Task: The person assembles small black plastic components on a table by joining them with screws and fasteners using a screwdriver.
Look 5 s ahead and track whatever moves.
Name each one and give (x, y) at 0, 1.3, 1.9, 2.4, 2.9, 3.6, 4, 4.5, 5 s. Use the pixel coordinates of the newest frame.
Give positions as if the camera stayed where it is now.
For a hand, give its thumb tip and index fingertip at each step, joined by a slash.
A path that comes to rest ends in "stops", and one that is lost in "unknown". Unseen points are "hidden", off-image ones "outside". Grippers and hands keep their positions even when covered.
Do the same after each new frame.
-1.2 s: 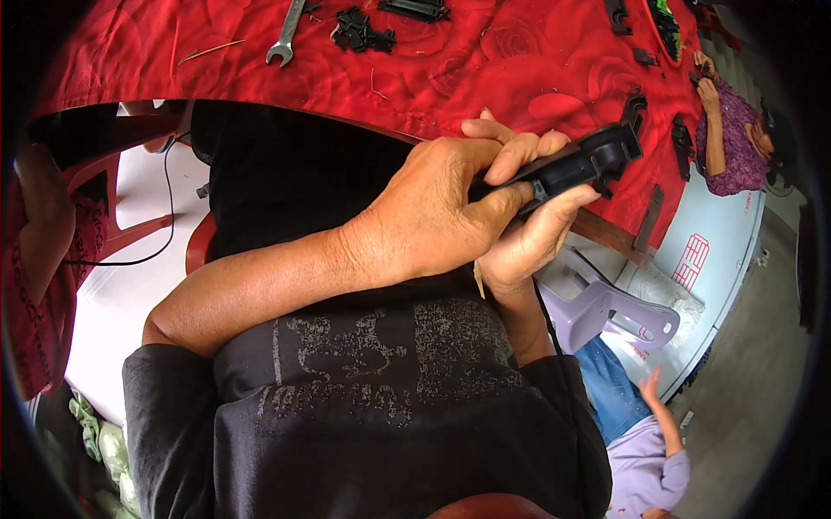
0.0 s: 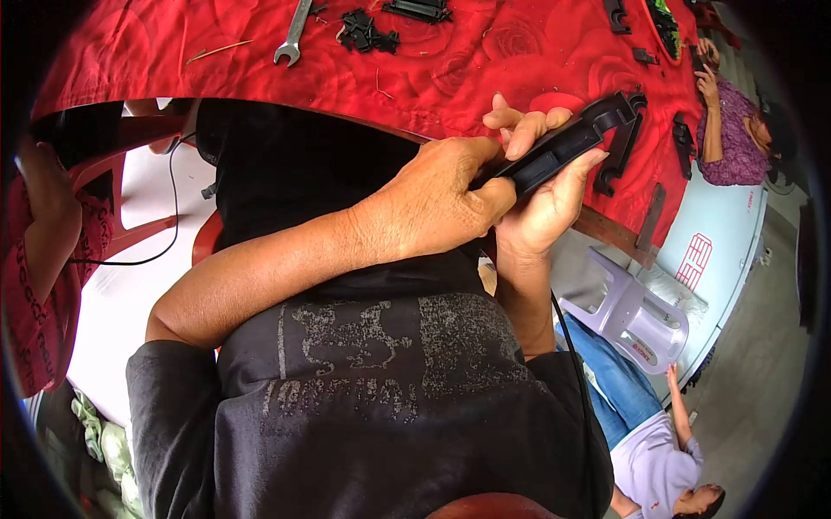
long black plastic housing: (552, 152) (556, 161) (549, 160) (545, 156) (559, 160) (553, 159) (526, 117) (489, 90) (463, 87)
left hand: (501, 186)/(500, 185) (520, 185)/(503, 192) (525, 180)/(509, 190) (499, 196)/(495, 194) (502, 200)/(496, 195) (504, 197)/(493, 196) (490, 160)/(484, 150) (481, 184)/(455, 174) (525, 285)/(523, 254)
right hand: (620, 163)/(542, 123) (620, 185)/(525, 144) (613, 182)/(518, 150) (617, 161)/(536, 131) (623, 174)/(556, 118) (621, 168)/(544, 121) (523, 135)/(527, 97) (493, 108)/(528, 70) (466, 131)/(486, 95)

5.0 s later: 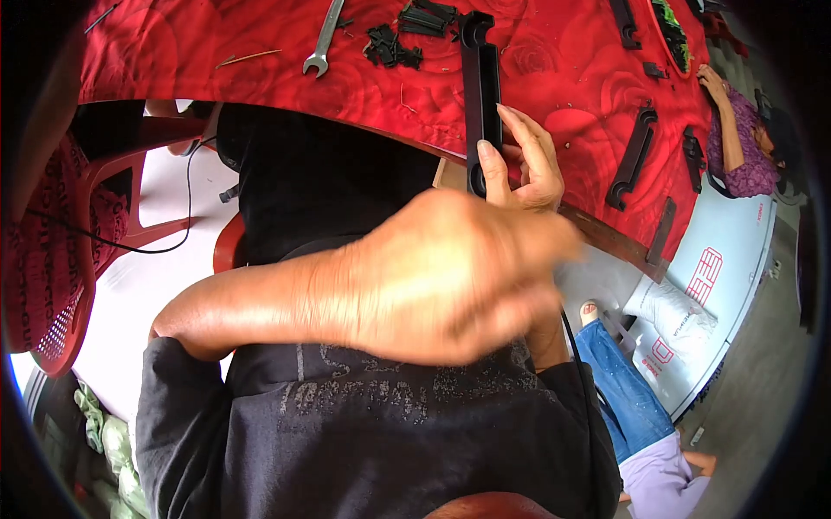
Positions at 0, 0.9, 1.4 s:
left hand: (539, 295)/(538, 265) (480, 39)/(457, 56) (322, 7)/(302, 6)
right hand: (483, 145)/(503, 110) (462, 152)/(498, 111) (451, 161)/(495, 121)

